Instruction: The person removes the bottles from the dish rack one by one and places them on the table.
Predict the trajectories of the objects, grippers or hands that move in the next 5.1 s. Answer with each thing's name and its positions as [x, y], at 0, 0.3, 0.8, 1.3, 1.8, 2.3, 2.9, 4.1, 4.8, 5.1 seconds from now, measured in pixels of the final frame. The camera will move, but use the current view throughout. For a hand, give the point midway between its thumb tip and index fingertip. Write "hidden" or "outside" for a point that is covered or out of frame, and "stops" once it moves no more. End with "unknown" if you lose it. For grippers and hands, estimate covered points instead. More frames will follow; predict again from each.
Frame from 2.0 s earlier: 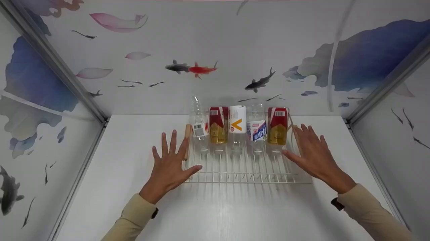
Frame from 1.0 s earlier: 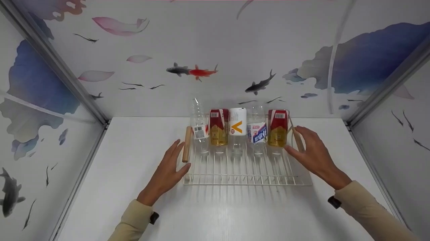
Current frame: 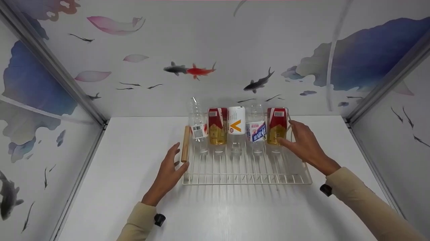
red and gold labeled bottle: [277, 128] [277, 128] [277, 128] [277, 128] [276, 128] [277, 128] [280, 125] [286, 129] [284, 133] [281, 136]
left hand: [188, 152] [189, 151] [191, 150] [191, 149] [191, 149] [191, 150] [191, 149] [193, 154] [195, 162] [195, 163]

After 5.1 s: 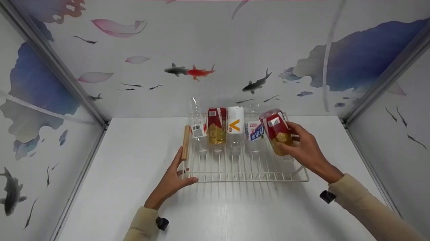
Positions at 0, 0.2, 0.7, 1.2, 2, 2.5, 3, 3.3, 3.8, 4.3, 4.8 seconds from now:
red and gold labeled bottle: [278, 134] [276, 136] [273, 139] [270, 142] [264, 150] [260, 153] [257, 157] [255, 161] [251, 167] [249, 171] [246, 174]
right hand: [283, 134] [281, 136] [277, 140] [274, 143] [266, 151] [262, 156] [259, 160] [258, 164] [255, 170] [253, 175] [251, 177]

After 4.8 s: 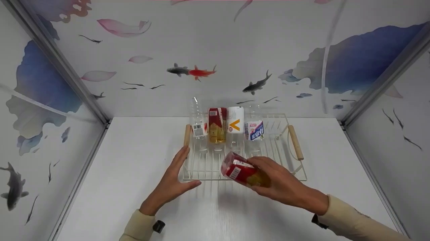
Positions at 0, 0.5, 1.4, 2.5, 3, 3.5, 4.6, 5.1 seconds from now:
red and gold labeled bottle: [246, 172] [244, 174] [243, 175] [238, 183] [236, 185] [233, 188] stops
left hand: [200, 164] [206, 168] [219, 175] [231, 181] [232, 182] [236, 186] [239, 192] [237, 191]
right hand: [251, 175] [249, 177] [248, 179] [244, 187] [244, 189] [242, 194] stops

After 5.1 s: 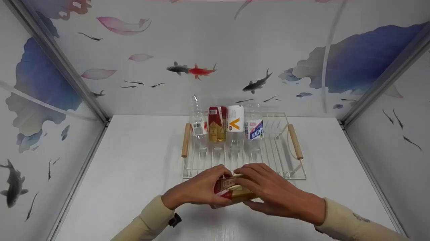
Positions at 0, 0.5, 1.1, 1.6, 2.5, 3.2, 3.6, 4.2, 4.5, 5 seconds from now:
red and gold labeled bottle: [232, 189] [229, 184] [220, 173] [211, 164] [191, 147] [180, 140] [173, 137] [168, 136] stops
left hand: [237, 190] [232, 185] [221, 178] [213, 168] [194, 151] [184, 144] [178, 142] [173, 141] stops
right hand: [240, 194] [245, 181] [250, 167] [255, 159] [259, 152] [260, 149] [262, 145] [264, 141] [266, 138] [267, 135]

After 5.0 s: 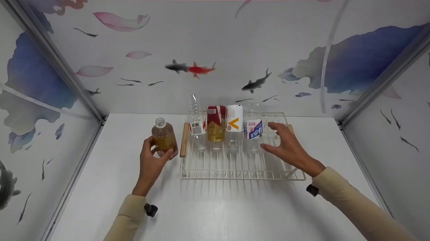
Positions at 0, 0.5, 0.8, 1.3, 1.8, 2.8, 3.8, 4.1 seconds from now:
left hand: [170, 143] [171, 142] [171, 141] [173, 141] [173, 140] [172, 140] [175, 157] [187, 159]
right hand: [267, 135] [265, 133] [265, 131] [263, 131] [263, 130] [264, 127] [263, 126] [260, 125]

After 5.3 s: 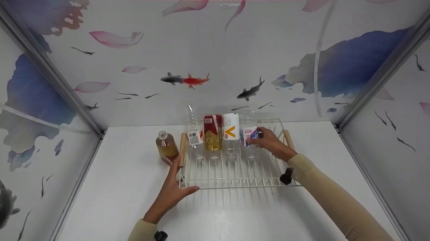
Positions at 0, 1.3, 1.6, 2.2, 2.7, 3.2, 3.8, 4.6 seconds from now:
clear bottle with blue and white label: [250, 135] [261, 131] [263, 131] [269, 133] [270, 137] [266, 137] [269, 139] [267, 145]
right hand: [253, 135] [264, 131] [265, 131] [272, 133] [273, 137] [270, 137] [272, 140] [270, 144]

